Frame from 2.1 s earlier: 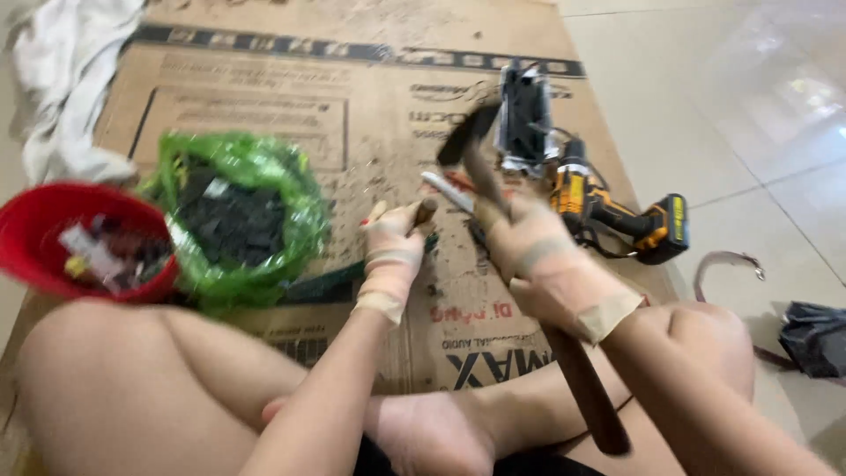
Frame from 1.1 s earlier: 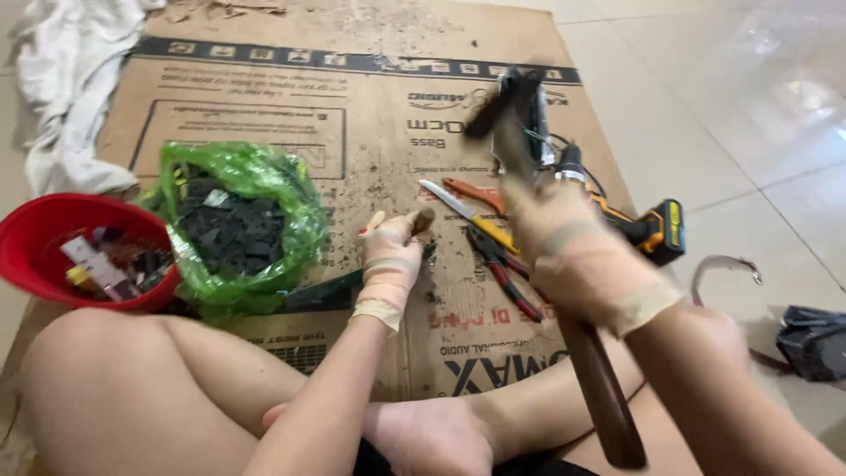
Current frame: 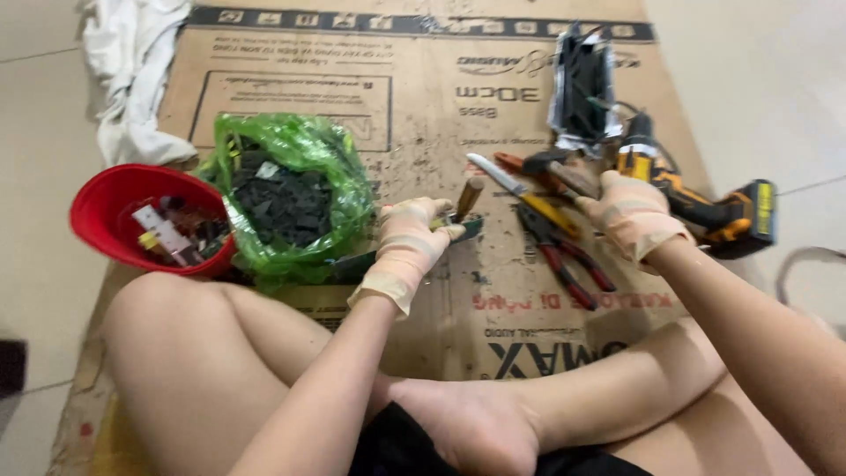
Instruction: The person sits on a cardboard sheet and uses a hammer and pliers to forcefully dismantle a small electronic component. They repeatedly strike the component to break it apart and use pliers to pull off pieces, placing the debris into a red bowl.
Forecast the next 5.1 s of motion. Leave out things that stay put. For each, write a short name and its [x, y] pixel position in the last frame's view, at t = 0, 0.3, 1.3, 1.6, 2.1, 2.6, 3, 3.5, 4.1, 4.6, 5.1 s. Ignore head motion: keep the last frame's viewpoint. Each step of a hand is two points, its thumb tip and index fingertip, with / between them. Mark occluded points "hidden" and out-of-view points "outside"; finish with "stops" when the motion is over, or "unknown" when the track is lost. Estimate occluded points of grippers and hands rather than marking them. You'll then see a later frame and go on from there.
wooden-handled hammer: [619, 205] [599, 216] [599, 216] [599, 216] [599, 216] [601, 211] [617, 210] [584, 272] [595, 261] [568, 258] [630, 207]
wooden-handled screwdriver: [467, 201] [484, 160] hidden hidden [480, 115] stops
narrow circuit board: [407, 249] [417, 248] [384, 269] [386, 265] [398, 267] [393, 258] [403, 248] [422, 244] [421, 234] [404, 226] [407, 226]
left hand: [456, 231]/[448, 207] [435, 280]/[402, 241] [396, 257]/[390, 240] [394, 255]/[386, 239] [400, 261]/[394, 248] [399, 257]/[387, 239] [403, 253]/[389, 241] [423, 254]/[407, 242] [427, 242]/[407, 227] [404, 238]/[390, 229] [406, 238]/[391, 228]
right hand: [577, 199]/[605, 199] [467, 187]/[462, 192] [399, 187]/[408, 216] [405, 184]/[416, 210] [583, 153]/[573, 161] [586, 236]/[612, 215] [614, 242]/[608, 244] [642, 251]/[618, 280] [580, 259]/[575, 296] [606, 227]/[597, 262] [609, 205]/[601, 244]

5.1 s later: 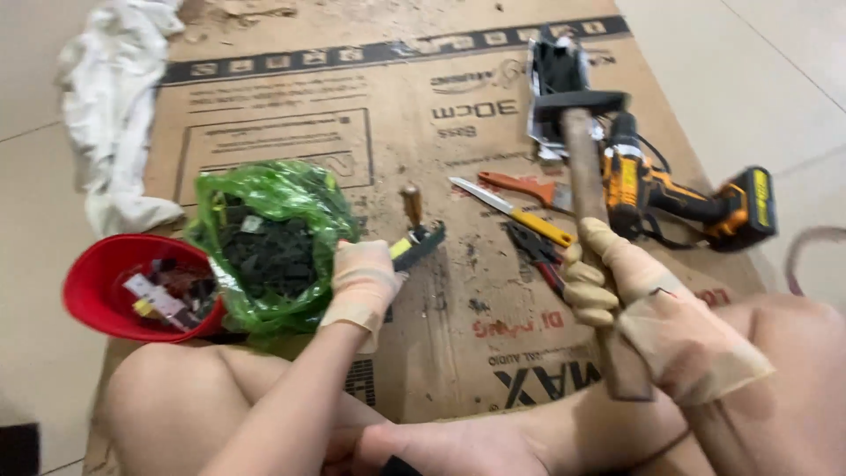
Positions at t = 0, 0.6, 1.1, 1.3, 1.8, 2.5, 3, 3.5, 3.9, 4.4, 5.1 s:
wooden-handled hammer: [595, 231] [532, 267] [588, 211] [509, 263] [590, 176] [541, 246] [594, 212] [442, 278] [456, 287] [592, 202] [536, 213]
narrow circuit board: [397, 260] [390, 255] [390, 259] [379, 252] [388, 263] [387, 262] [392, 264] [394, 267] [394, 264] [411, 295] [401, 310]
left hand: [394, 276]/[379, 268] [393, 272]/[373, 261] [388, 276]/[372, 269] [382, 271]/[370, 264] [386, 279]/[371, 269] [389, 278]/[372, 267] [392, 277]/[377, 261] [383, 277]/[373, 271] [378, 276]/[359, 268] [400, 304]/[383, 287] [417, 330]/[393, 308]
right hand: [580, 226]/[577, 267] [521, 270]/[535, 306] [575, 206]/[577, 230] [510, 269]/[528, 307] [575, 177]/[579, 206] [545, 238]/[538, 284] [468, 306]/[473, 340] [522, 319]/[474, 278] [530, 266]/[532, 305] [587, 217]/[588, 240] [414, 254]/[416, 272]

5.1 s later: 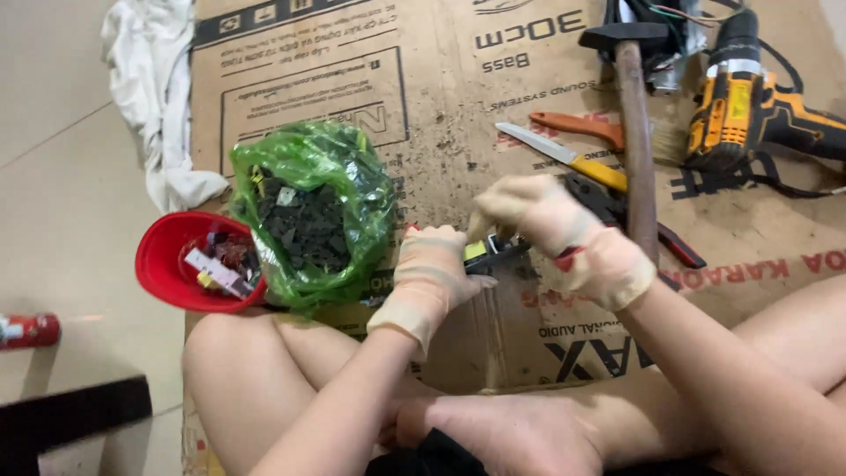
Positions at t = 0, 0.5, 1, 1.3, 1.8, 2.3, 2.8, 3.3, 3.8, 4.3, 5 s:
wooden-handled screwdriver: hidden hidden hidden hidden hidden [468, 198] [528, 168] [570, 146] [532, 167] [507, 175] [470, 190]
narrow circuit board: [468, 259] [464, 259] [449, 282] [450, 282] [467, 270] [481, 260] [472, 259] [466, 266] [466, 267] [463, 269] [470, 268]
left hand: [486, 281]/[458, 256] [472, 274]/[450, 264] [471, 269]/[456, 266] [467, 274]/[454, 257] [479, 274]/[455, 255] [475, 276]/[457, 257] [468, 275]/[449, 261] [467, 279]/[449, 264] [463, 268]/[446, 258] [464, 269]/[445, 259] [470, 269]/[450, 259]
right hand: [475, 205]/[479, 224] [436, 191]/[444, 222] [477, 187]/[477, 225] [487, 196]/[478, 245] [455, 201]/[478, 243] [456, 169]/[489, 191] [519, 215]/[526, 221] [611, 132]/[620, 134] [554, 169]/[566, 176] [547, 178]/[555, 187] [521, 192]/[531, 204]

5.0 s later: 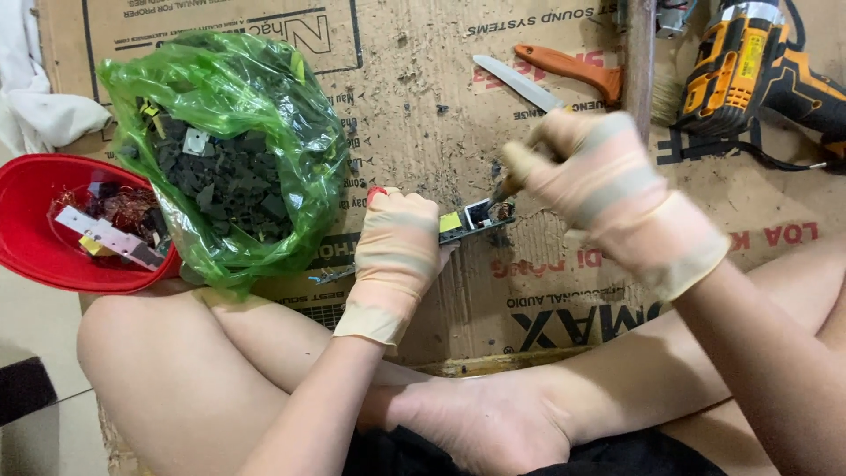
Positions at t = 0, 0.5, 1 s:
right hand: [516, 154]/[527, 169] [458, 220]/[489, 232] [508, 184]/[530, 191]

